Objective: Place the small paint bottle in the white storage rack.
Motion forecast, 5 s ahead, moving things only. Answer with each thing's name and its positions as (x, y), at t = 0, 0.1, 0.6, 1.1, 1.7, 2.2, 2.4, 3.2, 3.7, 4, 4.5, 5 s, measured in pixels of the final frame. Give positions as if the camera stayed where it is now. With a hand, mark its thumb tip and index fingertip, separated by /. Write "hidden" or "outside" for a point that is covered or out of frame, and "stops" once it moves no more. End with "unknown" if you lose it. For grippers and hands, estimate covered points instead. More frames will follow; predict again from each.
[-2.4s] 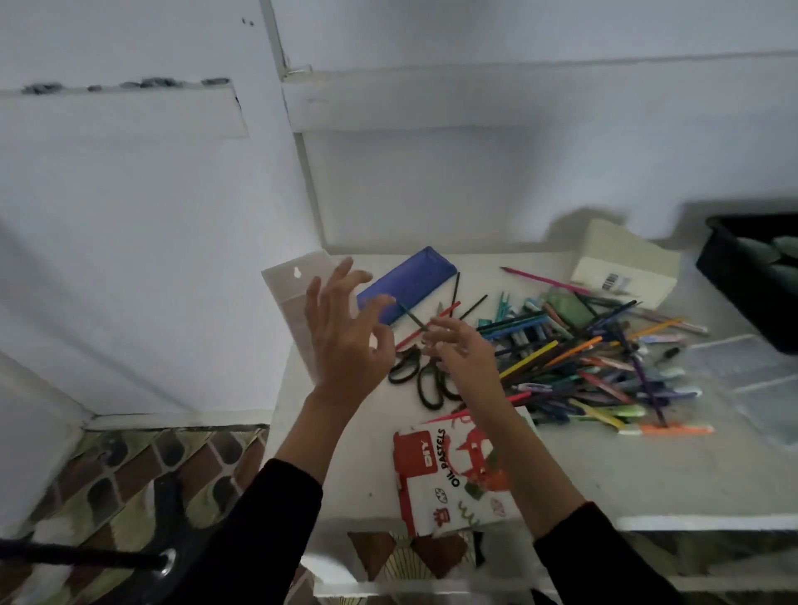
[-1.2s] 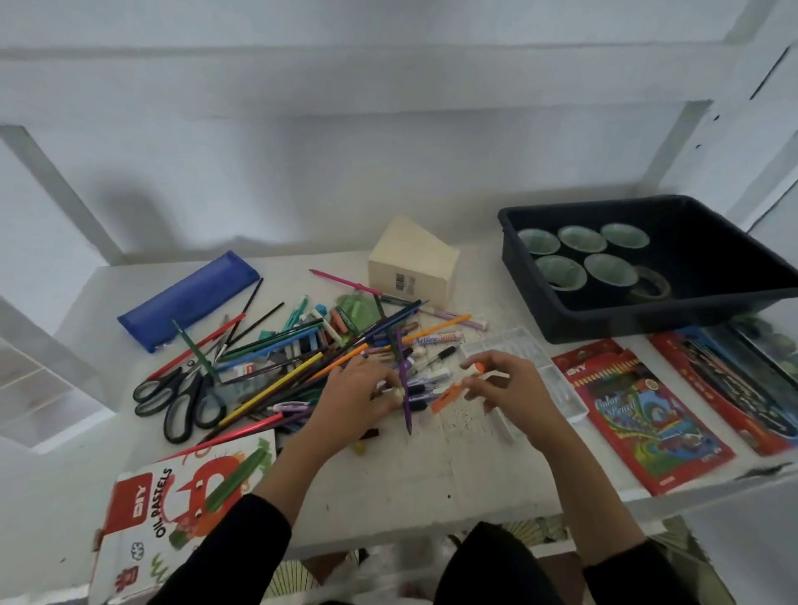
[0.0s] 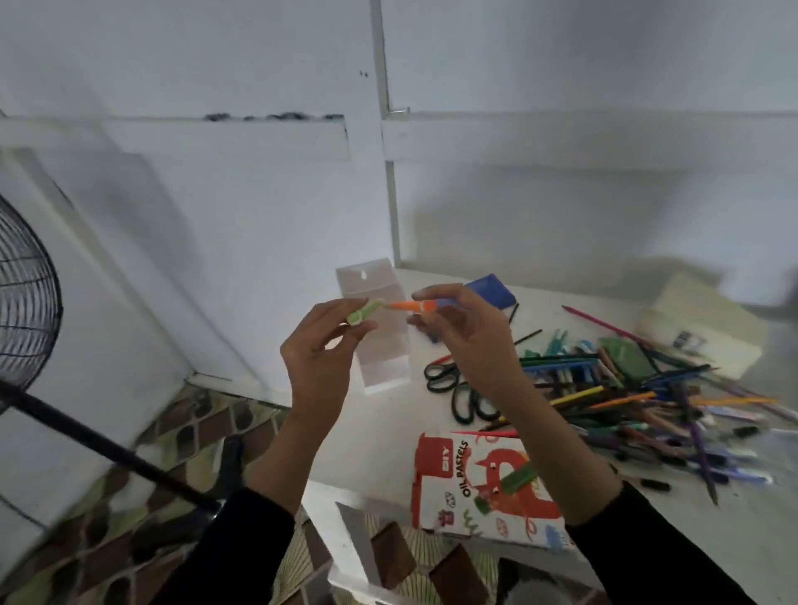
light green highlighter: (365, 312) (347, 308) stops
orange highlighter: (411, 306) (390, 299) (363, 315) stops
periwinkle highlighter: hidden hidden hidden hidden hidden hidden hidden (573, 310) (387, 308) (376, 312) (372, 310) hidden
purple highlighter: hidden hidden hidden hidden hidden (760, 473) (792, 458) (628, 328) (426, 307) (396, 310) (391, 308) (387, 308)
left hand: (371, 322)/(365, 298) (360, 317)/(355, 294) (359, 319)/(348, 309) (382, 325)/(354, 302) (666, 422)/(664, 418) (742, 452)/(726, 445) (760, 438)/(746, 426) (576, 323)/(568, 306) (392, 314)/(385, 300) (383, 318)/(375, 308) (370, 322)/(365, 313) (420, 329)/(421, 317)
right hand: (423, 313)/(420, 297) (398, 307)/(395, 291) (362, 314)/(359, 309) (398, 312)/(389, 294) (774, 462)/(759, 449) (775, 498)/(783, 477) outside (637, 327)/(640, 309) (446, 316)/(441, 302) (402, 314)/(396, 305) (392, 307)/(385, 300) (476, 357)/(490, 296)

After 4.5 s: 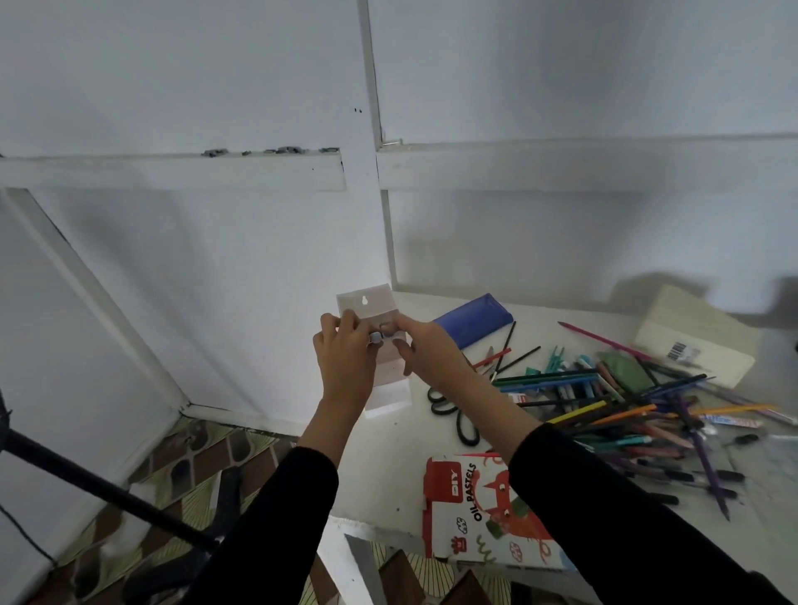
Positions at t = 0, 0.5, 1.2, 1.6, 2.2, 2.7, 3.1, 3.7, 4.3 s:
pale lilac highlighter: (756, 405) (756, 405) (756, 405) (748, 403) outside (780, 357) (560, 343) (409, 340) hidden
violet highlighter: hidden hidden hidden hidden hidden (707, 362) (490, 338) (351, 365) hidden
left hand: (373, 349)/(368, 340) (424, 354)/(425, 342) (673, 430)/(681, 426) (711, 428)/(692, 426) (731, 428)/(721, 422) (710, 358)/(712, 340) (493, 342)/(495, 333) (348, 372)/(352, 358) (346, 401)/(347, 367)
right hand: (396, 333)/(387, 327) (481, 379)/(491, 319) outside outside/(788, 410) outside outside (576, 343)/(574, 330) (411, 343)/(403, 331) (398, 337)/(378, 307)

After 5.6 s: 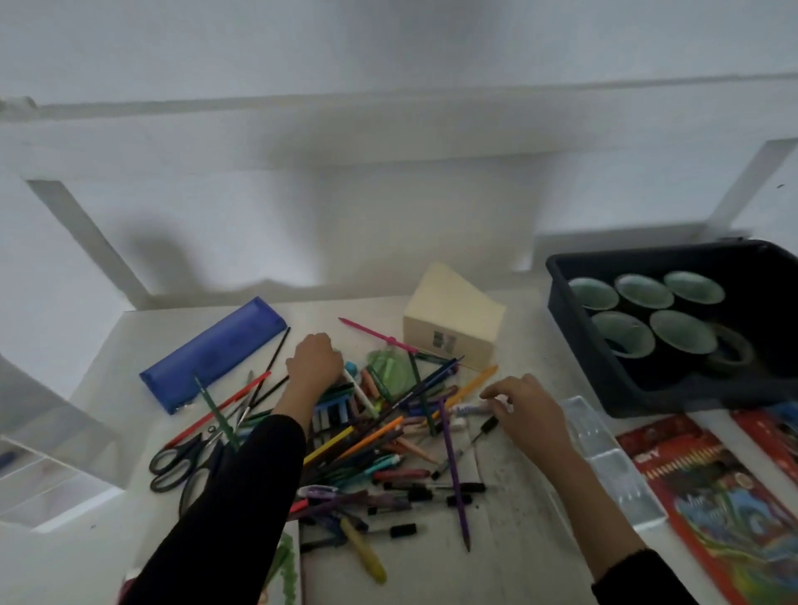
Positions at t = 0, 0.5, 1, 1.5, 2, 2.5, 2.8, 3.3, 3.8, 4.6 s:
teal highlighter: hidden (328, 330) (320, 358) (128, 434) outside outside outside outside stops
beige highlighter: hidden (451, 425) (478, 389) (238, 433) outside outside outside outside outside outside
left hand: (337, 349)/(327, 345) (338, 326)/(327, 321) (337, 343)/(322, 330) (170, 439)/(136, 421) outside outside outside outside (187, 468)/(198, 471) (319, 382)/(318, 383)
right hand: (488, 398)/(481, 396) (456, 422)/(460, 414) (491, 371)/(488, 360) (263, 423)/(257, 415) outside outside outside outside/(9, 463) (271, 459)/(244, 445) (324, 369)/(332, 356)

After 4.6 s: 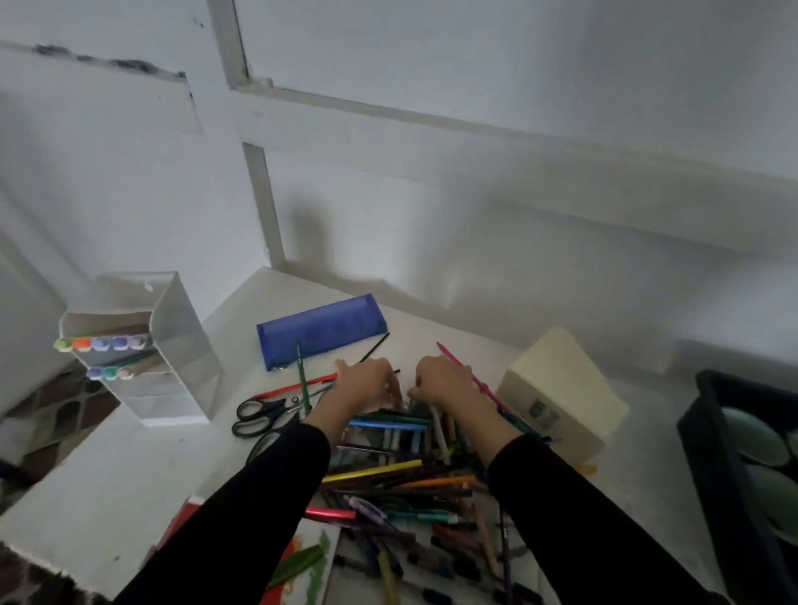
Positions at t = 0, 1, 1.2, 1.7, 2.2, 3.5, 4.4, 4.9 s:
coral pink highlighter: hidden (378, 390) (370, 375) (209, 395) (36, 404) hidden (136, 370) (136, 370)
blue highlighter: hidden (415, 374) (406, 365) (256, 362) (93, 381) hidden (152, 370) (152, 370)
left hand: (400, 399)/(398, 399) (381, 363)/(391, 362) (374, 358)/(373, 356) (211, 381)/(209, 360) (27, 416)/(31, 390) (143, 405)/(129, 374) (426, 488)/(431, 463) (409, 474)/(414, 449)
right hand: (408, 388)/(419, 378) (428, 339)/(428, 336) (405, 333)/(413, 333) (262, 339)/(275, 333) (99, 386)/(102, 373) (179, 419)/(169, 404) (510, 528)/(508, 520) (461, 494)/(464, 470)

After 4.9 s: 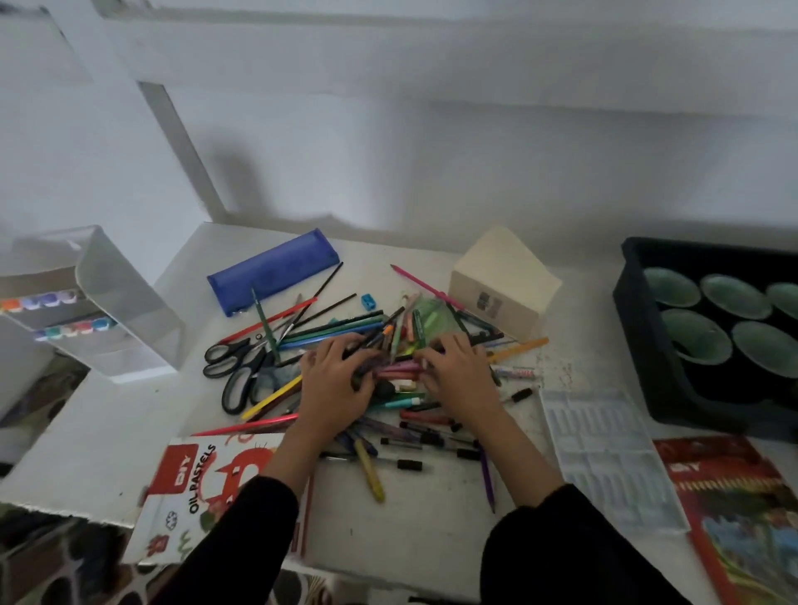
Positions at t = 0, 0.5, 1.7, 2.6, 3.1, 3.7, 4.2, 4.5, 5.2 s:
pale yellow highlighter: hidden hidden (211, 359) (113, 357) (68, 357) stops
magenta highlighter: (398, 371) (443, 351) (290, 351) hidden hidden (91, 351) stops
left hand: (371, 375)/(375, 355) (398, 396)/(410, 379) (212, 358)/(199, 344) (73, 359)/(62, 343) (114, 381)/(109, 359) (398, 351)/(407, 326) (424, 349)/(405, 337) (402, 350)/(393, 348) (401, 348)/(403, 338)
right hand: (423, 385)/(422, 364) (461, 346)/(460, 337) (333, 334)/(319, 328) (77, 360)/(81, 348) (143, 384)/(117, 349) (484, 326)/(475, 316) (452, 307)/(445, 303) (445, 317)/(431, 310) (460, 315)/(463, 304)

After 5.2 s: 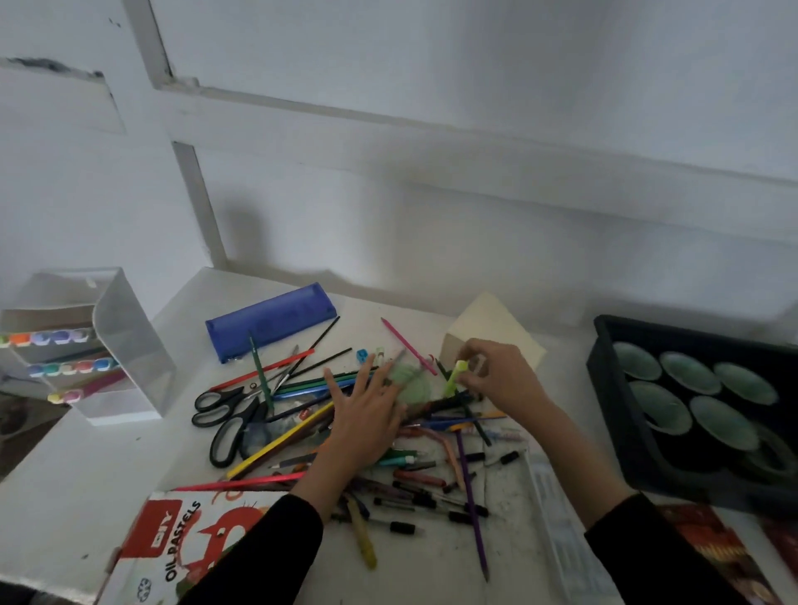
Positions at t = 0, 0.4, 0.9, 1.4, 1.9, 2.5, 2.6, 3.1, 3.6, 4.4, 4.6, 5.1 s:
neon yellow highlighter: (455, 378) (321, 382) (65, 413) (103, 392) stops
teal-sleeved eraser: hidden hidden hidden hidden hidden hidden hidden (328, 376) (332, 356) (123, 431) (111, 419) hidden
white and red eraser: hidden hidden hidden hidden hidden hidden hidden hidden (303, 396) (87, 434) (91, 418) hidden
left hand: (398, 404)/(398, 395) (262, 401)/(282, 395) (6, 376)/(16, 327) (63, 383)/(31, 322) (138, 437)/(165, 420) (305, 403)/(300, 397) (306, 408)/(301, 398) (302, 407)/(301, 388) (298, 392)/(307, 385) (74, 437)/(76, 441) (91, 420)/(92, 427) (100, 395)/(102, 443)
right hand: (456, 376)/(461, 367) (330, 374)/(322, 358) (68, 435)/(61, 414) (96, 400)/(96, 384) (222, 405)/(216, 382) (349, 361)/(329, 364) (343, 364)/(325, 366) (336, 379)/(331, 366) (339, 362)/(343, 347) (133, 436)/(142, 427) (113, 429)/(128, 418) (142, 424)/(150, 401)

